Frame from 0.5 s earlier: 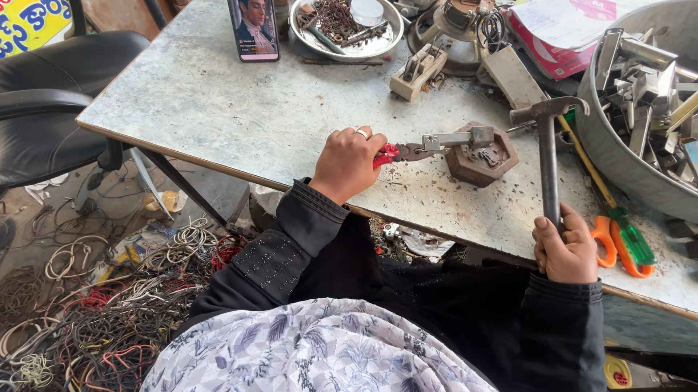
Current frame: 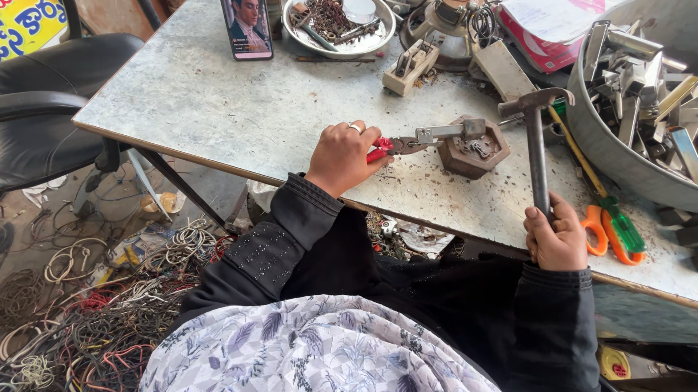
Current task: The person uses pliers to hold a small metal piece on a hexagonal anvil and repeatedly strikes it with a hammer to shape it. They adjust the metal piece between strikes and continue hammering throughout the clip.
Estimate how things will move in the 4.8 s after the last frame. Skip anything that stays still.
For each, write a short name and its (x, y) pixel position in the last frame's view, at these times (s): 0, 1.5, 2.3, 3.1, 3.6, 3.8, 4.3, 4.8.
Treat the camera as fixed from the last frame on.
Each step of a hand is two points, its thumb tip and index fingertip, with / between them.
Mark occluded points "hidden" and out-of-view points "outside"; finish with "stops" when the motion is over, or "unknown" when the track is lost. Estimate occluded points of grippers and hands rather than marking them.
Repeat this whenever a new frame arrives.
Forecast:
red-handled pliers: (385, 146) (389, 145) (401, 137) (397, 147) (399, 140) stops
rectangular silver metal piece: (449, 132) (457, 138) (469, 132) (467, 142) (465, 134) stops
claw hammer: (538, 150) (530, 152) (528, 154) (521, 158) (527, 151) (537, 151) (512, 164) (522, 175)
left hand: (390, 161)/(373, 141) (386, 156)/(375, 136) (404, 147)/(385, 136) (409, 159)/(385, 145) (414, 153)/(381, 145) (410, 153)/(381, 146) (404, 156)/(383, 147) (393, 142)/(386, 139)
right hand: (531, 209)/(536, 192) (528, 214)/(535, 195) (528, 213)/(535, 193) (525, 211)/(533, 191) (526, 208)/(535, 189) (533, 210)/(544, 189) (513, 227)/(534, 187) (511, 235)/(526, 207)

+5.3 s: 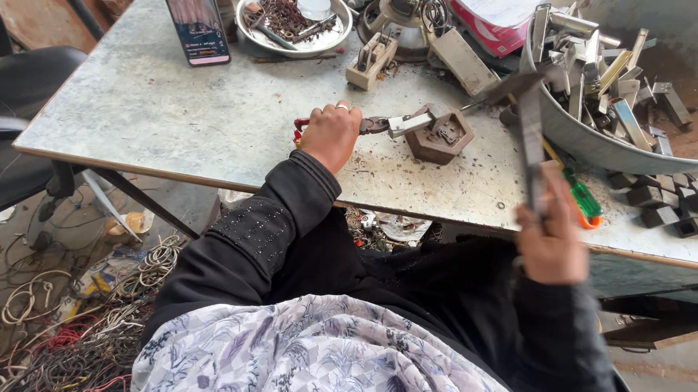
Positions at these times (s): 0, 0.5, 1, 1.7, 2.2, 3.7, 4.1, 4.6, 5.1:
rectangular silver metal piece: (412, 123) (423, 120) stops
claw hammer: (531, 136) (519, 126) (541, 106) (538, 127) (536, 143) (510, 137) (506, 139) stops
right hand: (524, 213)/(545, 171) (531, 197)/(544, 162) (545, 192)/(554, 163) (513, 196)/(525, 155) (499, 208)/(529, 173) (509, 185)/(524, 151) (509, 188)/(519, 155) stops

